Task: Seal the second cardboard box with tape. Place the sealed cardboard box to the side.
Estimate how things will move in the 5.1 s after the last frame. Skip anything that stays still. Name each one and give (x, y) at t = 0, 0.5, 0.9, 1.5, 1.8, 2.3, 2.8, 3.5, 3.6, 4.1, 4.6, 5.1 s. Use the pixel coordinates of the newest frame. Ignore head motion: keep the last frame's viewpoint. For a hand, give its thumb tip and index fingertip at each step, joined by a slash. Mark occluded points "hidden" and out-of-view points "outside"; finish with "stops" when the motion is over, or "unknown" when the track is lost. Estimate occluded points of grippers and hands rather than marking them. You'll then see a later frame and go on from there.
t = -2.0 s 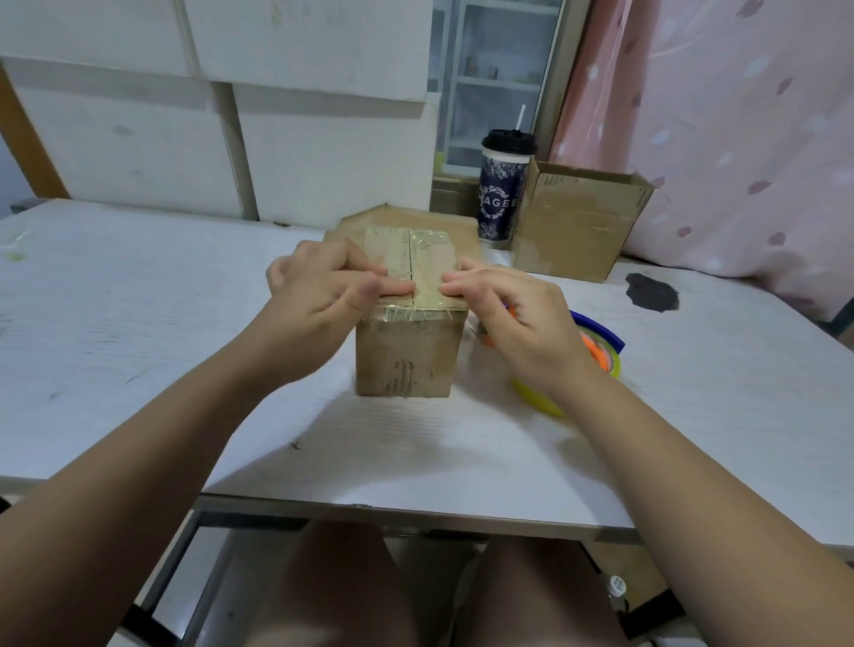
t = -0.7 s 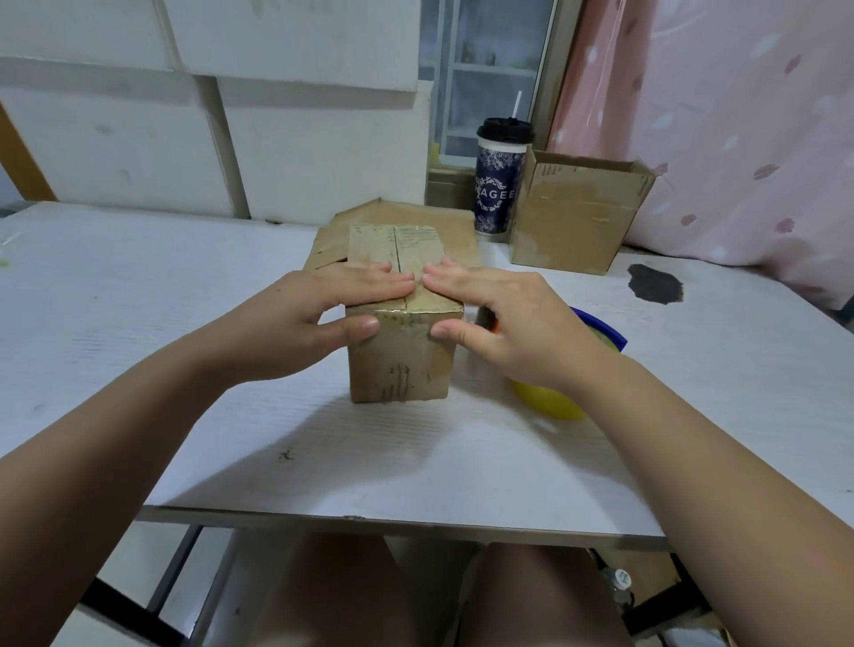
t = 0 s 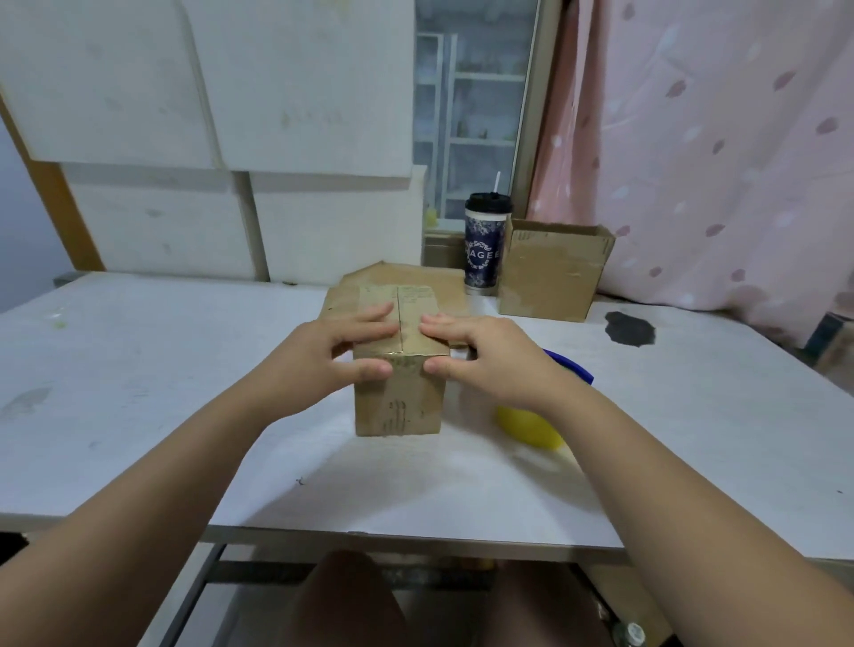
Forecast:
small brown cardboard box: (399, 363) (389, 352) (377, 272) (359, 276) (387, 278) (471, 262) (537, 223) (576, 283) (568, 290) (554, 290) (553, 289) (557, 282)
left hand: (391, 362)/(405, 318) (364, 319)/(382, 319) (309, 310)/(285, 250) (336, 303)/(346, 285) (328, 302)/(392, 302) (339, 207)/(373, 237) (517, 210)/(493, 216) (514, 247)/(527, 248) (505, 255)/(520, 261) (528, 228)/(510, 252) (502, 256)/(488, 228) (378, 250)/(372, 233)
right hand: (421, 363)/(417, 319) (394, 348)/(410, 306) (387, 318)/(446, 243) (420, 316)/(438, 248) (388, 373)/(393, 264) (498, 328)/(482, 298) (559, 268)/(586, 243) (665, 227)/(646, 222) (649, 233)/(638, 225) (572, 289)/(611, 267) (584, 304)/(623, 266) (451, 273)/(443, 259)

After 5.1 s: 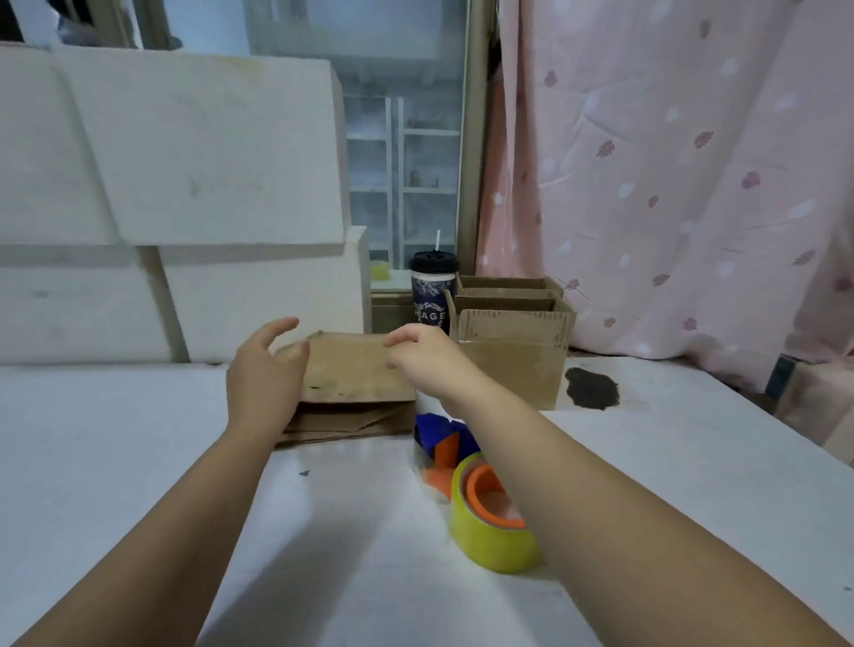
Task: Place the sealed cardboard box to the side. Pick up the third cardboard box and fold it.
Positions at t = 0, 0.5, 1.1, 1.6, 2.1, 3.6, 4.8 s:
small brown cardboard box: (347, 371) (329, 372) (230, 338) (214, 577) (211, 616) (174, 599) (201, 460)
left hand: (298, 336)/(293, 314) (280, 378)/(249, 386) (80, 332)/(154, 305) outside/(189, 467) (73, 604)/(117, 417) (90, 465)/(125, 459) (116, 478)/(81, 399)
right hand: (386, 356)/(378, 338) (382, 389)/(386, 381) (321, 360)/(356, 309) (327, 558)/(395, 392) (324, 572)/(400, 382) (252, 509)/(264, 476) (311, 451)/(360, 315)

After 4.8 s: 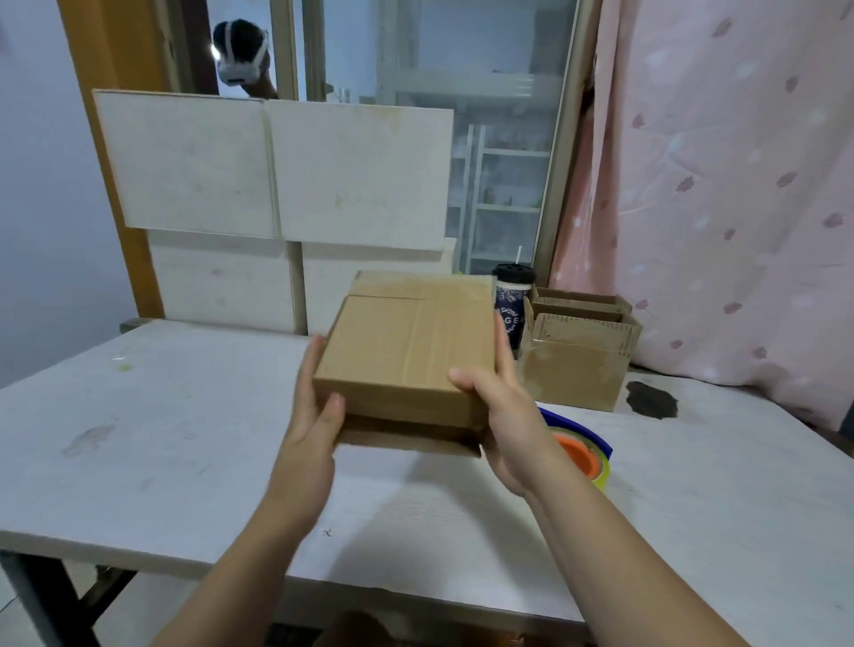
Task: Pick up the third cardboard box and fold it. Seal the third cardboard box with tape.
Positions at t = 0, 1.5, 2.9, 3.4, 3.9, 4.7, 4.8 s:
small brown cardboard box: (407, 360) (428, 443) (443, 454) (443, 454) (463, 444) stops
blue and orange tape dispenser with yellow tape: (560, 445) (560, 445) (560, 445) (551, 457) (554, 358) (496, 327) (493, 328)
left hand: (339, 375)/(321, 328) (360, 416)/(373, 432) (448, 415)/(445, 416) (447, 417)/(444, 424) (474, 392)/(473, 388) (497, 312)/(496, 304) (475, 307)/(482, 318)
right hand: (449, 378)/(479, 299) (469, 437)/(467, 388) (550, 409)/(528, 373) (570, 457)/(570, 451) (558, 383)/(550, 371) (513, 354)/(531, 287) (511, 356)/(525, 289)

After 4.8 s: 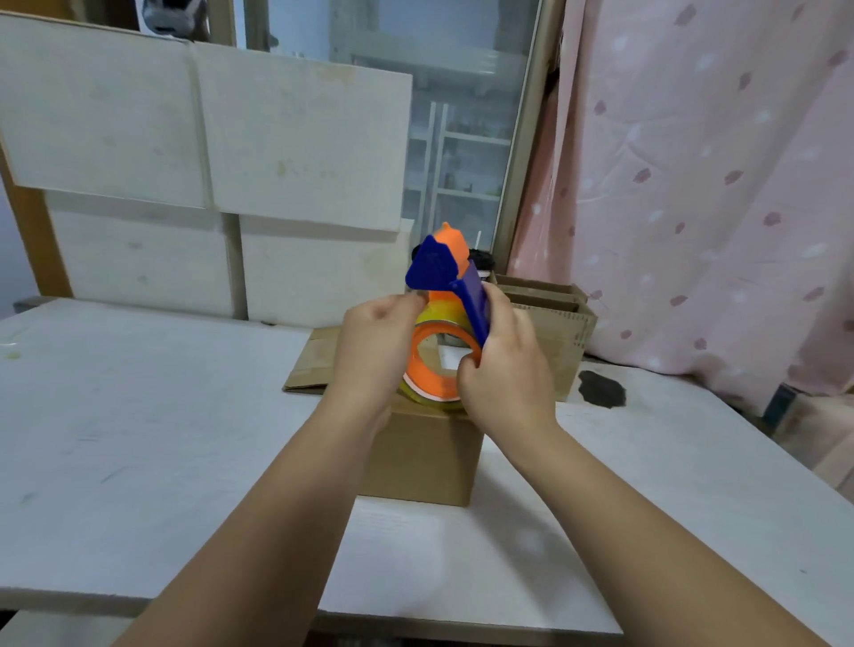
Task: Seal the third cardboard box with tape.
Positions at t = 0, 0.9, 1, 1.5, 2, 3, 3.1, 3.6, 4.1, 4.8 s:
small brown cardboard box: (419, 447) (419, 447) (419, 447) (419, 447) (419, 447) (419, 447) (419, 447) (405, 439) (402, 441) (399, 435)
blue and orange tape dispenser with yellow tape: (444, 320) (409, 323) (404, 322) (408, 322) (404, 324) (403, 323) (400, 323) (397, 326) (400, 325) (406, 322)
left hand: (429, 294)/(437, 305) (322, 352)/(325, 349) (324, 356)/(331, 353) (318, 361)/(332, 370) (322, 375)/(329, 403) (323, 359)/(328, 377) (324, 359)/(328, 379) (329, 362)/(329, 371) (336, 370)/(346, 355) (346, 382)/(352, 343)
right hand: (467, 347)/(484, 275) (422, 352)/(437, 288) (412, 349)/(428, 294) (428, 345)/(432, 286) (434, 358)/(431, 287) (417, 340)/(437, 300) (424, 349)/(436, 301) (422, 353)/(426, 299) (422, 352)/(431, 307) (416, 352)/(434, 312)

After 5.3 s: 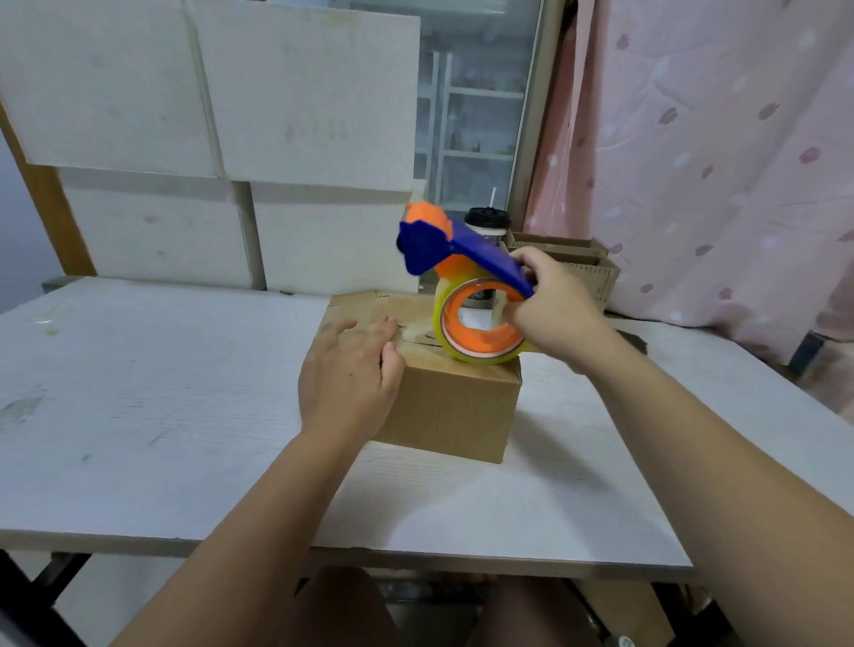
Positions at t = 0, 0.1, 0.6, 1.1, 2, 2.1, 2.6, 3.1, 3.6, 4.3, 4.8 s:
small brown cardboard box: (430, 391) (430, 390) (432, 391) (438, 391) (444, 395) (445, 395) (448, 394) (441, 390) (434, 391) (383, 388) (371, 390)
blue and orange tape dispenser with yellow tape: (474, 291) (483, 284) (530, 295) (563, 297) (576, 316) (578, 319) (582, 357) (565, 365) (551, 366) (557, 381) (539, 406)
left hand: (384, 341)/(393, 315) (384, 343)/(391, 316) (387, 345)/(394, 315) (390, 344)/(397, 316) (395, 347)/(403, 321) (395, 347)/(405, 321) (395, 348)/(405, 322) (537, 383)/(499, 326) (528, 390)/(496, 335) (463, 388)/(427, 348) (447, 382)/(422, 334)
right hand: (501, 310)/(493, 270) (492, 321)/(500, 282) (567, 306)/(548, 256) (559, 340)/(581, 291) (606, 344)/(609, 290) (609, 350)/(606, 300) (599, 385)/(601, 345) (573, 402)/(590, 331) (562, 376)/(558, 295) (578, 386)/(565, 322) (549, 388)/(508, 335)

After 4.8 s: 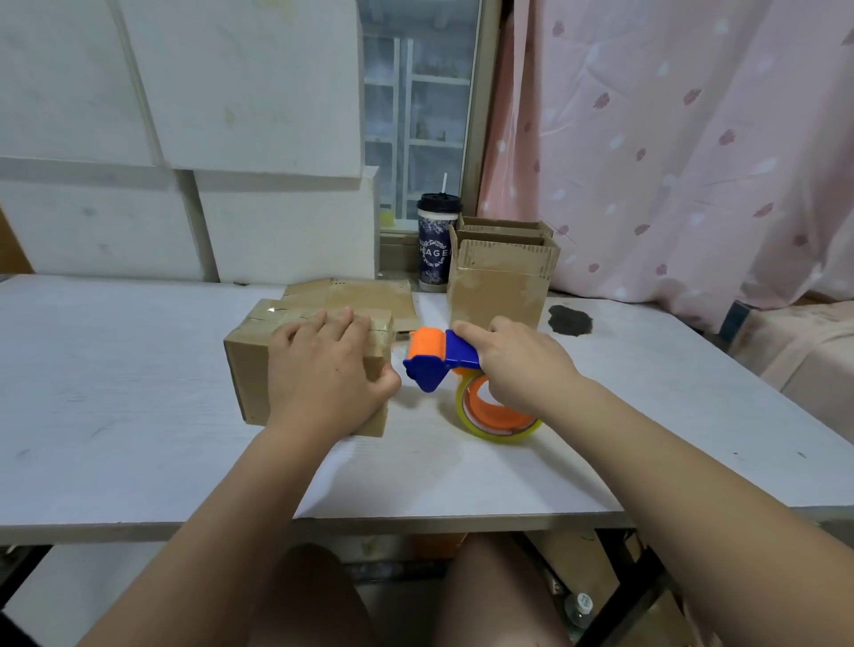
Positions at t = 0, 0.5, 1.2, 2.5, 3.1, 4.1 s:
small brown cardboard box: (310, 367) (307, 364) (310, 359) (316, 354) (316, 356) (369, 380)
blue and orange tape dispenser with yellow tape: (480, 378) (484, 368) (470, 371) (518, 402) (482, 368) (487, 334)
left hand: (389, 357)/(367, 314) (370, 380)/(370, 352) (389, 406)/(377, 367) (403, 377)/(369, 403) (383, 360)/(391, 319) (396, 358)/(410, 334)
right hand: (490, 360)/(450, 312) (480, 333)/(437, 313) (456, 338)/(434, 337) (510, 404)/(495, 394) (492, 380)/(480, 375) (488, 349)/(476, 325)

